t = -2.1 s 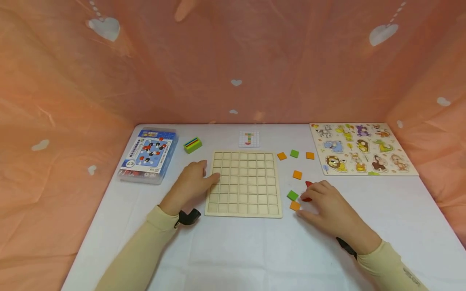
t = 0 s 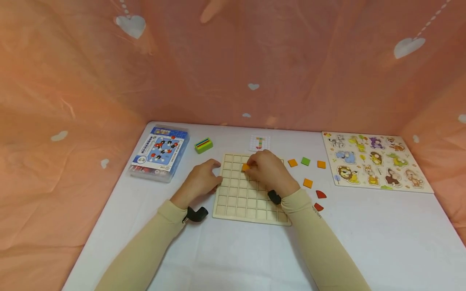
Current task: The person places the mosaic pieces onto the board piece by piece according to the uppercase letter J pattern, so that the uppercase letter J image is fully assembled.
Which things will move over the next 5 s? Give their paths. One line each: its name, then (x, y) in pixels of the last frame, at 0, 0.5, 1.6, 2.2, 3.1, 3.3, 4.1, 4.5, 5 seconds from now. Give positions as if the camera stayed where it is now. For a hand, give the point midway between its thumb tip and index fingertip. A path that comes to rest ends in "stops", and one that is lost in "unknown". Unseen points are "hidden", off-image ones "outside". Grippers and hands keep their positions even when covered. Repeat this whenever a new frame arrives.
orange square tile: (308, 183) (308, 183) (308, 183) (308, 183) (308, 183) (308, 182) (268, 169) (263, 168) (262, 169)
right hand: (244, 169) (243, 168) (277, 167) (309, 184) (307, 186) (307, 185) (268, 169) (263, 169) (262, 169)

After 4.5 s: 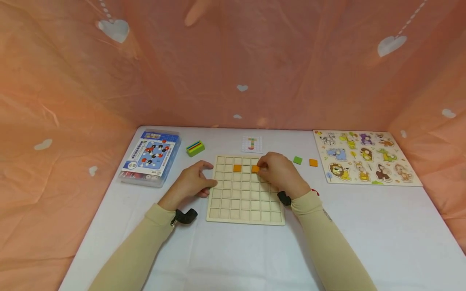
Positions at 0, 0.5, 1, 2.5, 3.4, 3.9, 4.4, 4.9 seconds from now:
green square tile: (298, 160) (298, 160) (298, 160) (298, 160) (296, 160) (266, 162) (247, 168) (246, 168)
right hand: (256, 170) (255, 169) (255, 169) (297, 161) (296, 162) (266, 162) (246, 170) (246, 169)

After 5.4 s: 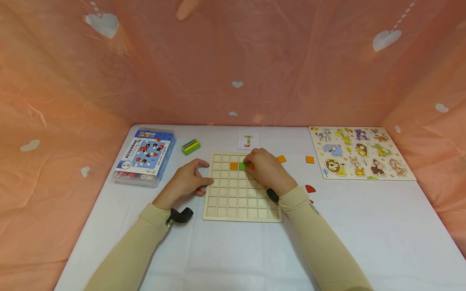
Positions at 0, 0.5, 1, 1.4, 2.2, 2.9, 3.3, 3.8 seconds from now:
orange square tile: (310, 159) (310, 159) (310, 159) (310, 159) (308, 161) (278, 163) (250, 168) (243, 172)
right hand: (242, 167) (242, 167) (276, 160) (306, 160) (306, 163) (276, 164) (248, 168) (241, 174)

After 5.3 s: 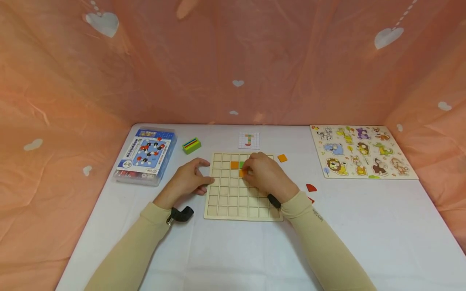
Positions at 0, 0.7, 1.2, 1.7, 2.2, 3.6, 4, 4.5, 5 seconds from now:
green square tile: hidden hidden (293, 199) (293, 196) (266, 184) (243, 182) stops
right hand: (241, 174) (284, 193) (290, 203) (293, 199) (266, 185) (242, 182) (242, 181) (244, 181) (274, 161)

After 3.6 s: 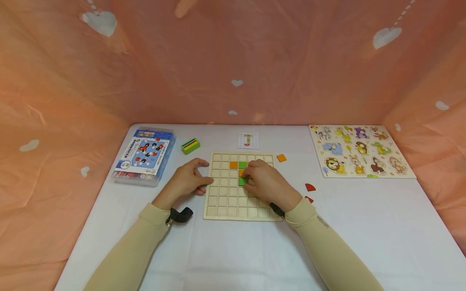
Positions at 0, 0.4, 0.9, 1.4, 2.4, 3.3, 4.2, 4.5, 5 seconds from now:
orange square tile: (281, 158) (281, 158) (281, 158) (281, 159) (282, 161) (252, 184) (242, 191) stops
right hand: (242, 182) (241, 182) (243, 181) (274, 161) (280, 162) (252, 186) (242, 192) stops

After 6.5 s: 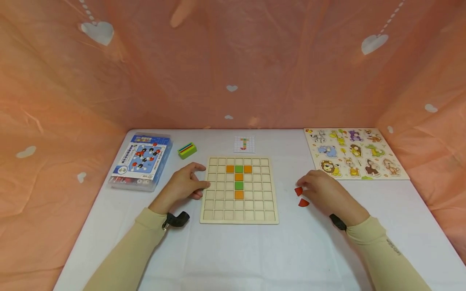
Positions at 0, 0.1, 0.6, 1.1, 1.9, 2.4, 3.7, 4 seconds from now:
red quarter-circle tile: (299, 191) (297, 190) (293, 188) (256, 190) (239, 202) stops
right hand: (298, 191) (296, 190) (289, 191) (254, 194) (236, 206) (236, 207) (239, 204) (262, 201)

